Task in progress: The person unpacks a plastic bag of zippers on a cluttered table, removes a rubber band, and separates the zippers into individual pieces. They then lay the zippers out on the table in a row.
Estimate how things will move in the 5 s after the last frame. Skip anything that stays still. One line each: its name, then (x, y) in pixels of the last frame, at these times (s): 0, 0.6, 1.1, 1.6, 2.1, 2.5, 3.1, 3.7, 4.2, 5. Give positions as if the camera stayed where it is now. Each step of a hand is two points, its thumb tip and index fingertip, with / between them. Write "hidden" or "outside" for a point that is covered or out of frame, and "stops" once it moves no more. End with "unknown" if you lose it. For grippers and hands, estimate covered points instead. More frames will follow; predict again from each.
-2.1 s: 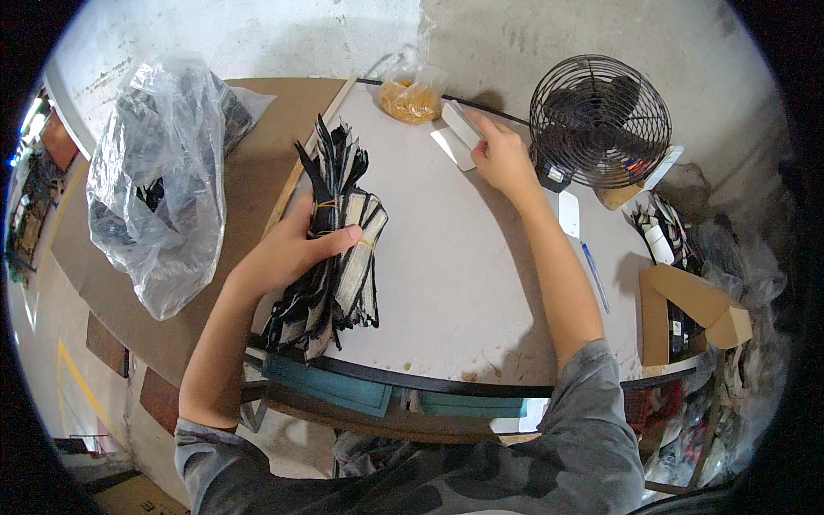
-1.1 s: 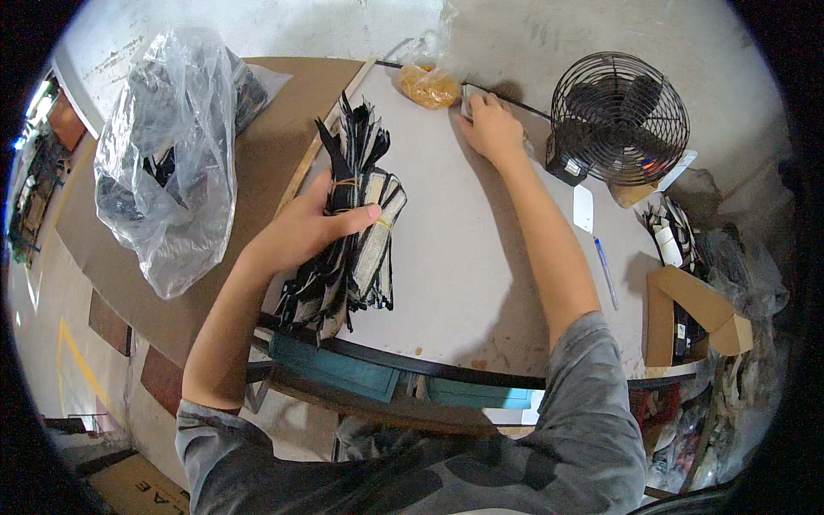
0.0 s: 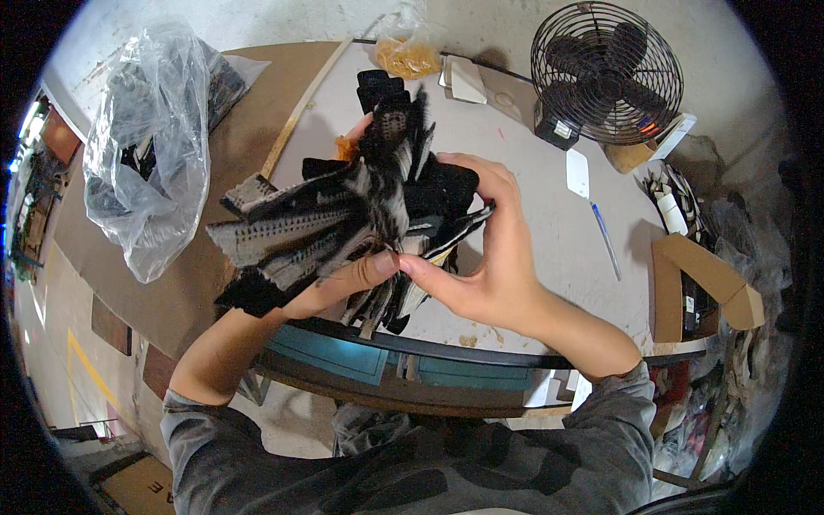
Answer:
bundle of long curved black and beige zippers: (328, 232) (334, 198) (334, 189) (277, 153) (274, 174) (316, 142) (280, 139) (328, 171) (288, 158) (293, 158)
bundle of short black and beige zippers: (431, 193) (423, 191) (447, 196) (422, 223) (347, 303) (462, 249) (458, 245) (483, 234) (480, 255) (508, 176)
knotted orange rubber band: (345, 148) (343, 134) (349, 151) hidden hidden hidden hidden hidden (256, 115) (274, 108)
orange rubber band loop: hidden (356, 188) (354, 175) (329, 159) (305, 145) (288, 135) (260, 129) (311, 157) (265, 143) (243, 112)
left hand: (391, 262)/(386, 229) (377, 217)/(373, 192) (375, 203)/(373, 155) (226, 118)/(247, 117) (240, 115)/(250, 134) (328, 159)/(333, 136) (310, 143)/(297, 147) (370, 193)/(368, 170) (334, 168)/(314, 144) (286, 134)/(289, 112)
right hand: (402, 262)/(447, 166) (421, 222)/(463, 129) (414, 238)/(426, 169) (395, 267)/(399, 196) (378, 322)/(376, 248) (455, 194)/(403, 221) (451, 200)/(418, 219) (501, 160)/(422, 198) (462, 158)/(389, 185) (507, 139)/(503, 131)

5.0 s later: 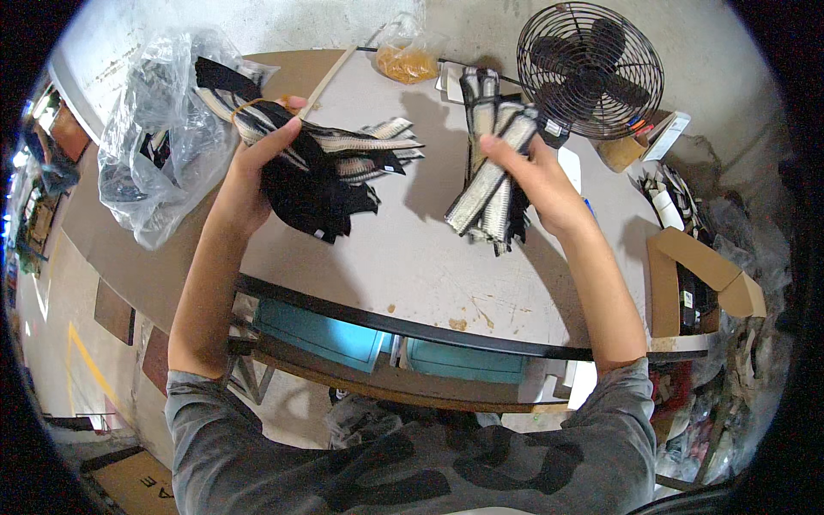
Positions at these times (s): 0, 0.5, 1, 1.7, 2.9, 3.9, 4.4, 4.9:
bundle of long curved black and beige zippers: (299, 148) (324, 190) (372, 218) (377, 220) (378, 230) (384, 228) stops
bundle of short black and beige zippers: (492, 161) (455, 155) stops
knotted orange rubber band: (283, 103) (360, 131) (408, 177) (395, 182) (399, 183) (403, 186) stops
orange rubber band loop: (255, 106) (307, 134) (368, 185) (370, 182) (369, 188) (377, 192) stops
left hand: (293, 125)/(297, 108) (318, 176)/(375, 126) (373, 244)/(413, 177) (398, 235)/(405, 195) (380, 252)/(406, 189) (398, 245)/(416, 206) (385, 247)/(410, 202) (395, 242)/(408, 200)
right hand: (492, 130)/(493, 127) (460, 165)/(468, 141) (401, 245)/(413, 228) (405, 245)/(426, 216) (412, 259)/(420, 237) (431, 251)/(433, 232) (417, 257)/(420, 232) (417, 250)/(429, 232)

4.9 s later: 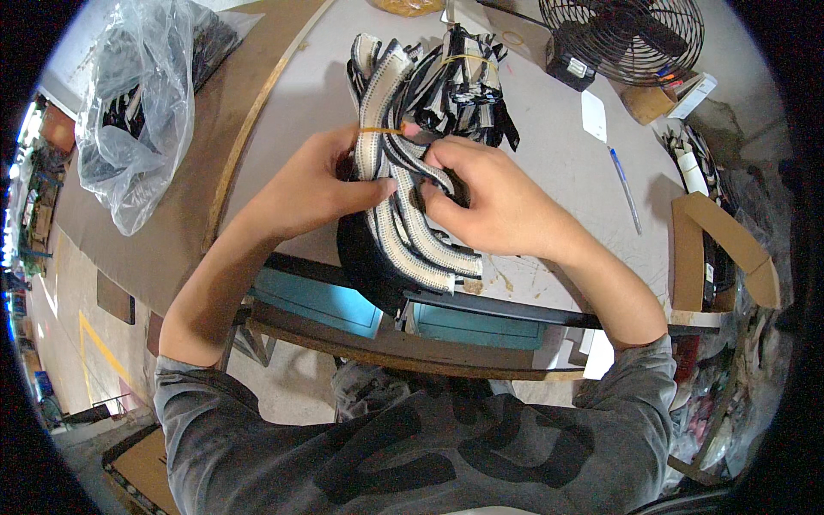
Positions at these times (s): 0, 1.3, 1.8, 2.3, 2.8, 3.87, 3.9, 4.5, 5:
bundle of long curved black and beige zippers: (389, 174) (390, 174) (394, 169) (393, 162) (396, 159) (408, 148) (409, 148) stops
orange rubber band loop: (377, 130) (379, 130) (381, 123) (381, 123) (382, 119) (400, 104) (401, 104) (398, 98) (400, 96)
left hand: (395, 191)/(409, 141) (403, 206)/(419, 142) (408, 197)/(420, 141) (396, 197)/(414, 132) (397, 187)/(412, 121) (385, 195)/(414, 137) (385, 196)/(413, 139) (399, 183)/(420, 156) (402, 177)/(420, 155)
right hand: (421, 199)/(435, 178) (431, 210)/(434, 193) (400, 215)/(419, 195) (417, 207)/(425, 193) (423, 193)/(431, 173) (438, 181)/(443, 155) (437, 183)/(443, 155) (422, 189)/(422, 169) (435, 183)/(421, 165)

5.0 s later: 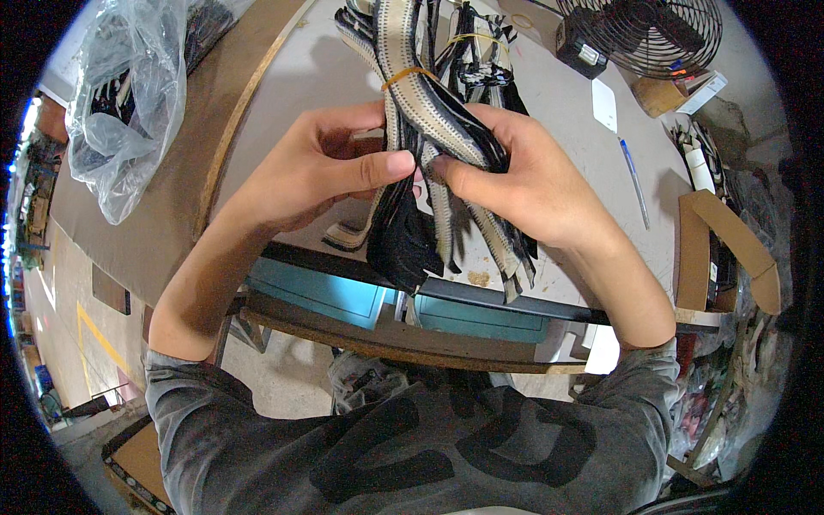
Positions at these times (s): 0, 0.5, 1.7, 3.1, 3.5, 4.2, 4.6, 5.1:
bundle of long curved black and beige zippers: (422, 126) (416, 130) (426, 129) (423, 126) (424, 123) (439, 109) (437, 111) (436, 116)
orange rubber band loop: (407, 73) (398, 78) (407, 90) (404, 88) (402, 88) (415, 78) (414, 81) (413, 87)
left hand: (408, 160)/(427, 137) (408, 165)/(412, 149) (414, 178)/(430, 135) (401, 165)/(422, 140) (406, 166)/(419, 141) (395, 178)/(432, 130) (412, 188)/(434, 135) (403, 188)/(430, 129)
right hand: (444, 168)/(428, 148) (413, 181)/(415, 166) (425, 181)/(428, 148) (413, 195)/(436, 137) (444, 177)/(438, 136) (452, 169)/(446, 123) (423, 182)/(441, 121) (445, 168)/(447, 131)

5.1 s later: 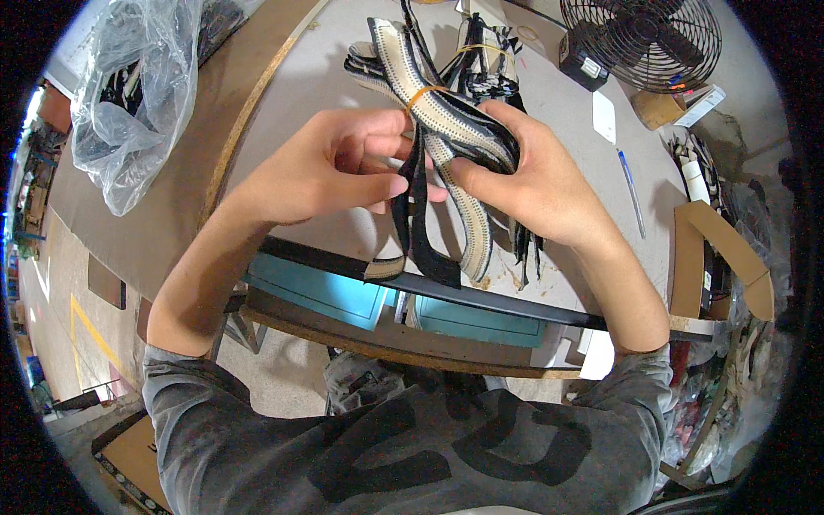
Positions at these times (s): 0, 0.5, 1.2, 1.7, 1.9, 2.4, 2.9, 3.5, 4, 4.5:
bundle of long curved black and beige zippers: (444, 122) (441, 128) (374, 177) (363, 216) (358, 200) (370, 171) (419, 204) (347, 155) (391, 206) (442, 204)
bundle of short black and beige zippers: (485, 64) (485, 64) (485, 64) (485, 64) (485, 64) (485, 64) (485, 64) (502, 81) (487, 73) (487, 73)
knotted orange rubber band: hidden hidden hidden hidden (491, 92) (537, 107) stops
orange rubber band loop: (424, 93) (421, 97) hidden hidden hidden hidden (393, 170) (346, 117) (386, 165) (447, 161)
left hand: (412, 191)/(438, 135) (406, 191)/(442, 141) (379, 146)/(401, 133) (381, 238)/(409, 207) (375, 192)/(411, 153) (350, 119)/(373, 114) (414, 169)/(425, 125) (338, 101)/(354, 112) (399, 203)/(423, 122) (473, 216)/(453, 94)
right hand: (451, 173)/(454, 137) (445, 177)/(460, 134) (465, 163)/(455, 147) (460, 161)/(452, 139) (508, 87)/(508, 84) (523, 82)/(525, 63) (443, 174)/(455, 149) (516, 141)/(527, 110) (426, 183)/(436, 153) (471, 185)/(481, 170)

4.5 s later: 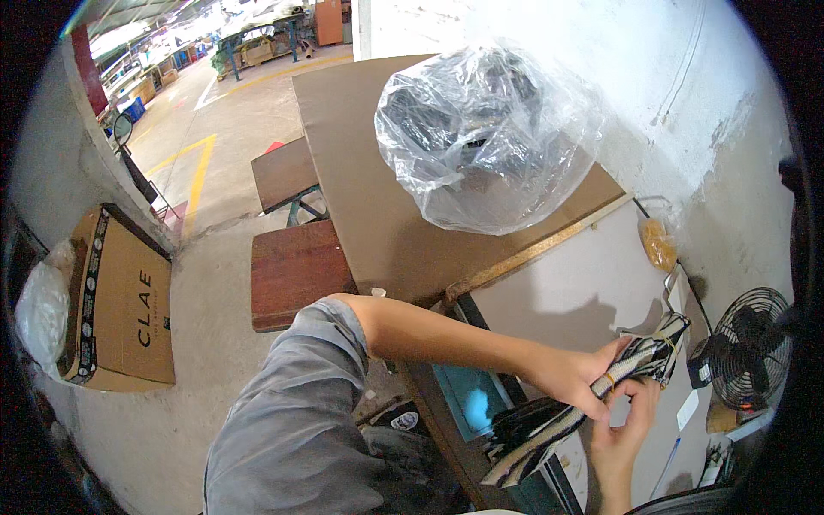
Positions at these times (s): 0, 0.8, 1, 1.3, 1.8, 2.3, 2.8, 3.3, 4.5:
bundle of long curved black and beige zippers: (586, 402) (585, 379) (613, 315) (622, 293) (631, 295) (625, 288) (657, 388) (646, 396) (645, 391)
bundle of short black and beige zippers: (669, 340) (669, 340) (669, 340) (669, 340) (665, 317) (672, 308) stops
curved black zipper pieces: hidden hidden hidden hidden hidden (641, 263) (688, 354) (672, 379) (663, 391)
left hand: (600, 418)/(634, 344) (615, 403)/(653, 379) (650, 298)/(655, 296) (660, 239)/(656, 265) (661, 235)/(660, 255) (657, 232)/(670, 254) (681, 377)/(682, 375) (665, 397)/(664, 384) (660, 388)/(673, 377)
right hand: (608, 402)/(620, 398) (693, 382)/(689, 385) (733, 376)/(730, 375) (682, 390)/(684, 390) (616, 362)/(628, 336) (653, 360)/(655, 350) (659, 404)/(667, 401) (666, 404)/(666, 406) (647, 411)/(646, 409)

